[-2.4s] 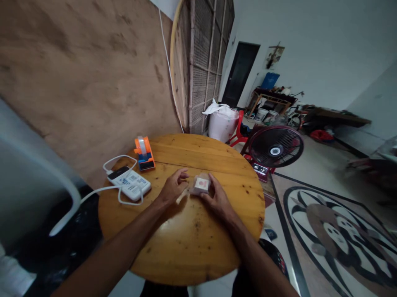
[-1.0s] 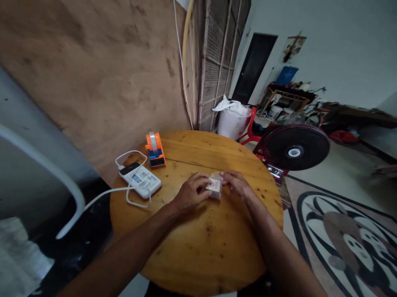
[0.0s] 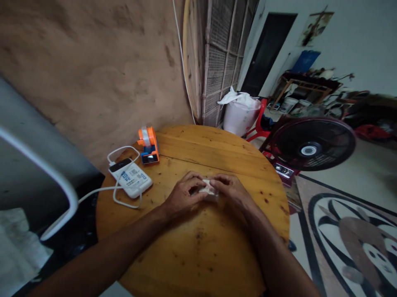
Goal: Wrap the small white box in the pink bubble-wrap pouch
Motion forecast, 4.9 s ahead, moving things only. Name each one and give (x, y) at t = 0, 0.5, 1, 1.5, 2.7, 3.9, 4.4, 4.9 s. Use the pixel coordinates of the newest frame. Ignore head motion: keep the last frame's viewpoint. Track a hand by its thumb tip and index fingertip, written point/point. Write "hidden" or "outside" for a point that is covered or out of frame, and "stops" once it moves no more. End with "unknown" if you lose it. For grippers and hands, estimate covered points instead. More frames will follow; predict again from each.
left hand: (207, 192)/(208, 186) (207, 191)/(203, 174) (208, 193)/(202, 166) (208, 192)/(205, 170) (205, 196)/(205, 168) (209, 195)/(209, 179) (205, 197)/(209, 177) (199, 198)/(207, 174)
right hand: (211, 182)/(210, 184) (207, 195)/(204, 179) (209, 196)/(204, 178) (209, 195)/(208, 187) (208, 199)/(209, 171) (210, 195)/(204, 184) (215, 189)/(215, 182) (221, 181)/(216, 179)

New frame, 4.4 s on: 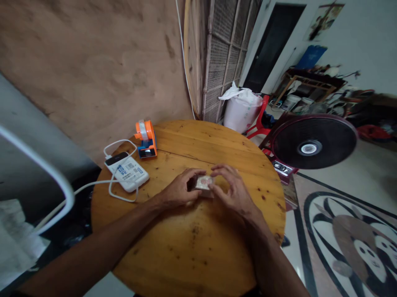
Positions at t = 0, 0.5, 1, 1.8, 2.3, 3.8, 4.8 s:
left hand: (202, 193)/(206, 173) (196, 194)/(205, 170) (196, 192)/(207, 175) (196, 196)/(201, 168) (198, 194)/(203, 165) (196, 194)/(206, 168) (196, 199)/(211, 173)
right hand: (212, 185)/(212, 178) (219, 177)/(214, 175) (209, 185)/(201, 182) (218, 175)/(218, 176) (205, 186)/(204, 183) (208, 180)/(204, 181) (228, 165)/(225, 170)

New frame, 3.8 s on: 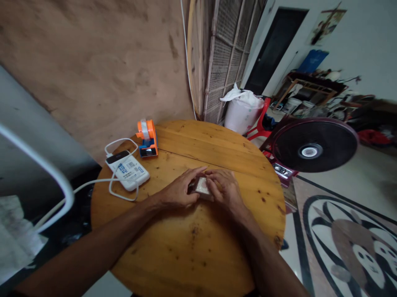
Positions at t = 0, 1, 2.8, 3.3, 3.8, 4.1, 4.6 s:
small white box: (203, 187) (207, 193) (199, 207) (202, 206) (205, 206) (209, 203) (209, 203)
pink bubble-wrap pouch: (204, 188) (211, 187) (210, 191) (214, 184) (214, 185) (214, 189) (210, 188)
left hand: (196, 195)/(207, 169) (196, 199)/(211, 174) (204, 209)/(210, 187) (204, 203)/(212, 191) (204, 208)/(214, 191) (198, 186)/(201, 184) (188, 180)/(187, 184)
right hand: (208, 181)/(204, 182) (229, 166)/(226, 171) (223, 177)/(223, 169) (223, 166)/(226, 161) (225, 181)/(219, 173) (219, 184)/(213, 184) (229, 181)/(222, 179)

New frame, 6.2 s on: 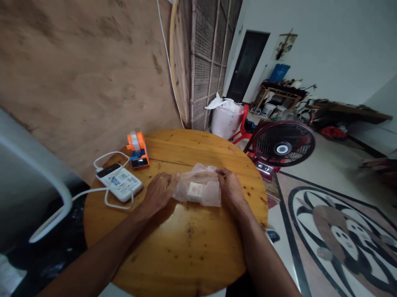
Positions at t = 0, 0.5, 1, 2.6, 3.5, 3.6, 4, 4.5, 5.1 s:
small white box: (195, 192) (195, 192) (195, 192) (195, 192) (198, 190) (199, 190) (197, 191) (231, 179) (240, 188)
pink bubble-wrap pouch: (198, 186) (197, 184) (196, 187) (199, 186) (196, 193) (196, 193) (196, 193) (194, 189) (189, 188)
left hand: (178, 175)/(174, 189) (177, 173)/(181, 176) (180, 188)/(189, 194) (186, 188)/(189, 175) (191, 201)/(194, 173) (191, 200)/(193, 174) (192, 202)/(194, 171) (191, 206)/(195, 179) (193, 211)/(197, 186)
right hand: (221, 176)/(216, 171) (221, 175)/(220, 165) (219, 173)/(218, 165) (222, 167)/(222, 166) (204, 192)/(203, 181) (201, 202)/(201, 181) (204, 197)/(200, 185) (233, 186)/(235, 176) (205, 194)/(199, 183)

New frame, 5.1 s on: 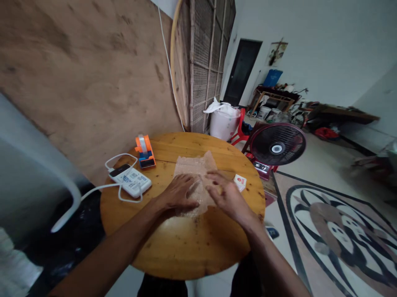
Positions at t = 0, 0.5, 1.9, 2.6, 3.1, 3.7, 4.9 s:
left hand: (198, 204)/(201, 182) (194, 206)/(196, 184) (186, 193)/(193, 190) (187, 190)/(192, 187) (187, 189)/(192, 187) (189, 192)/(192, 186) (189, 196)/(193, 186)
right hand: (209, 186)/(204, 177) (206, 208)/(207, 181) (207, 197)/(208, 182) (210, 192)/(210, 180) stops

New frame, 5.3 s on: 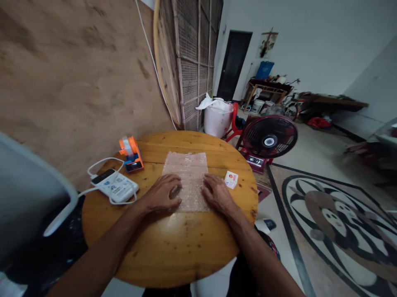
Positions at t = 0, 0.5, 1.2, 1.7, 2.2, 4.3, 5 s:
small white box: (231, 180) (229, 177) (224, 173) (189, 177) (187, 178) stops
left hand: (178, 198)/(181, 190) (178, 198)/(181, 189) (178, 199)/(181, 189) (178, 199)/(182, 189) (178, 199)/(182, 171) (178, 199)/(183, 172) (177, 196)/(180, 170)
right hand: (204, 188)/(202, 179) (228, 183)/(230, 165) (222, 177)/(223, 166) (191, 183)/(185, 169) (191, 184)/(187, 170) (285, 197)/(281, 186) (190, 184)/(188, 166)

